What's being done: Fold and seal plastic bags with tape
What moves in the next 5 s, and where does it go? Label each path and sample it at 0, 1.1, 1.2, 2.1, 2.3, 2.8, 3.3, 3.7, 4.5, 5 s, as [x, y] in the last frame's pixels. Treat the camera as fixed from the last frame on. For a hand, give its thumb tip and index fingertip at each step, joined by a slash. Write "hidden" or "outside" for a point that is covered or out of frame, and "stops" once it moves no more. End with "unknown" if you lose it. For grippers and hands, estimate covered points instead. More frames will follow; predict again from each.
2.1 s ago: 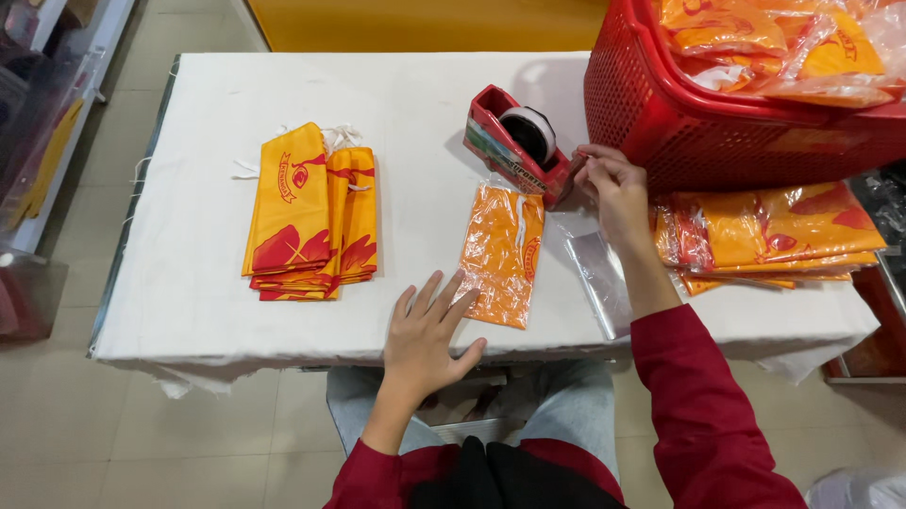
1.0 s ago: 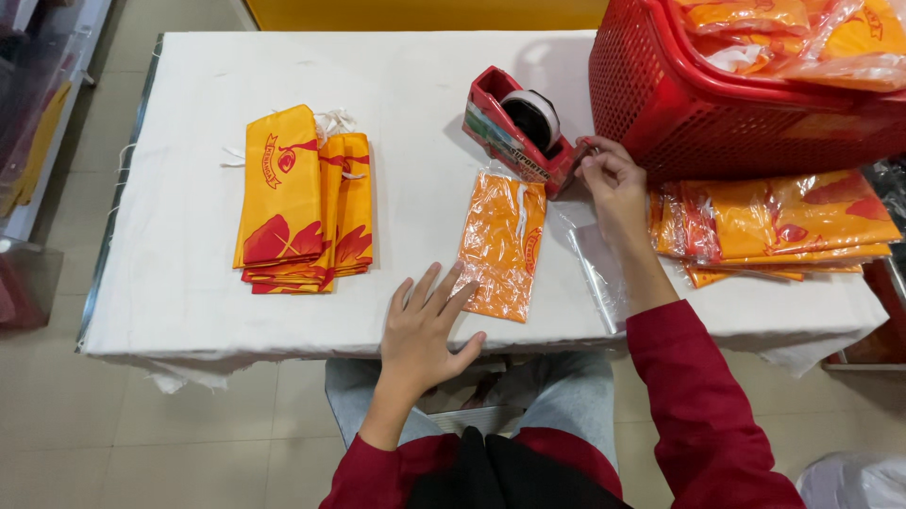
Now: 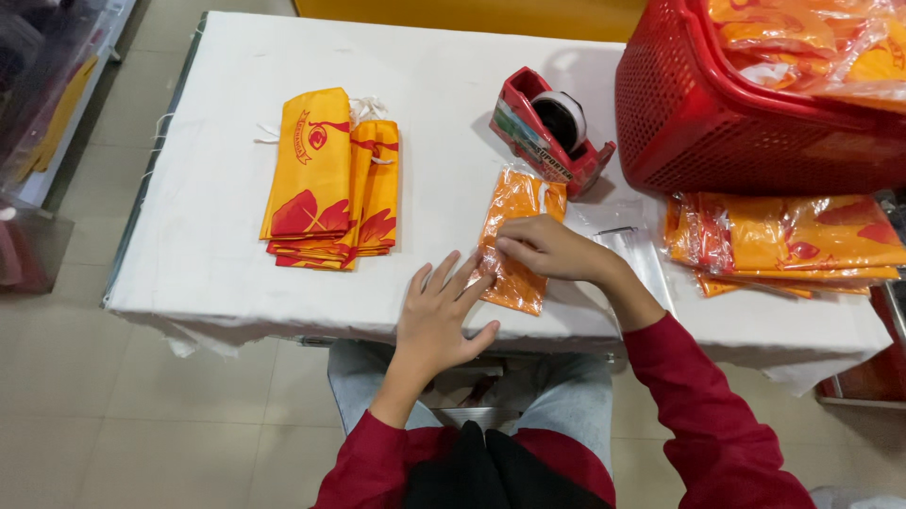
orange pouch in clear plastic wrapper: [520, 240] [520, 241] [520, 241] [524, 272] [535, 319] [809, 224] [841, 220] [847, 224] stops
left hand: [497, 326]/[492, 278] [495, 326]/[490, 279] [495, 327]/[490, 280] [475, 309]/[489, 265] [455, 298]/[462, 259] [470, 293]/[472, 261] [496, 285]/[502, 255] [495, 288]/[500, 255] [492, 290]/[494, 257] [578, 309]/[589, 278]
right hand: [503, 242]/[489, 250] [484, 257]/[495, 257] [485, 258]/[498, 258] [538, 351]/[515, 294] [566, 361]/[530, 341] [882, 222]/[859, 225] [779, 222]/[812, 199] [795, 227]/[831, 206] [666, 321]/[664, 311] [649, 300]/[663, 294]

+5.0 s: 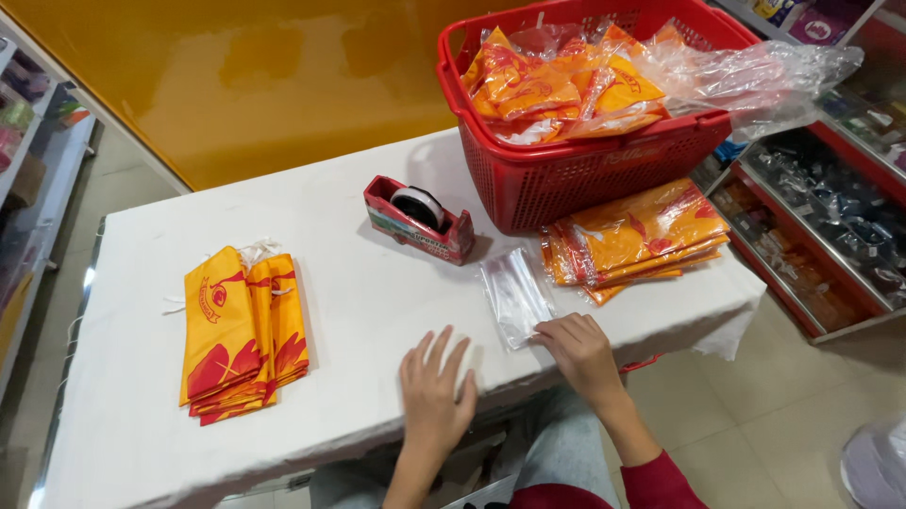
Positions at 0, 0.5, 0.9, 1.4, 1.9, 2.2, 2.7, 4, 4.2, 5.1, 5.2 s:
empty clear plastic bag: [517, 296] [516, 296] [519, 299] [514, 298] [517, 299] [517, 298] [530, 323] [611, 424] [657, 463] [413, 336] [414, 330]
left hand: [470, 372]/[466, 342] [547, 342]/[550, 317] [553, 346]/[557, 313] [544, 335]/[556, 314] [555, 345]/[557, 324] [553, 341]/[555, 316] [549, 325]/[553, 312] [551, 319]/[553, 310] [548, 320]/[553, 299] [367, 255]/[373, 245] [353, 257]/[362, 253]
right hand: [531, 340]/[538, 330] [557, 336]/[553, 327] [558, 333]/[560, 321] [553, 335]/[552, 332] [557, 336]/[555, 334] [557, 339]/[555, 340] [574, 380]/[576, 386] outside outside/[824, 481] [399, 301]/[395, 261] [417, 295]/[401, 278]

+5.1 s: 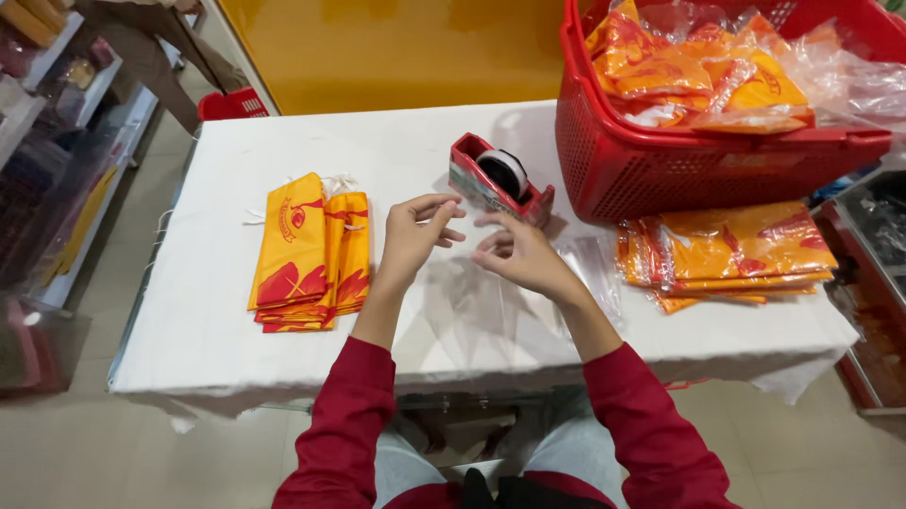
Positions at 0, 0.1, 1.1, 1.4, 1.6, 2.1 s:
empty clear plastic bag: [478, 297] [478, 292] [469, 260] [477, 269] [485, 270] [490, 269]
left hand: [454, 207]/[460, 199] [436, 207]/[443, 205] [397, 198]/[398, 200] [402, 199]/[401, 202] [424, 211]/[422, 215] [431, 213]/[431, 216]
right hand: [475, 259]/[478, 220] [491, 258]/[479, 237] [501, 284]/[507, 217] [558, 214]/[551, 213] [575, 203]/[579, 190] [459, 223]/[453, 192]

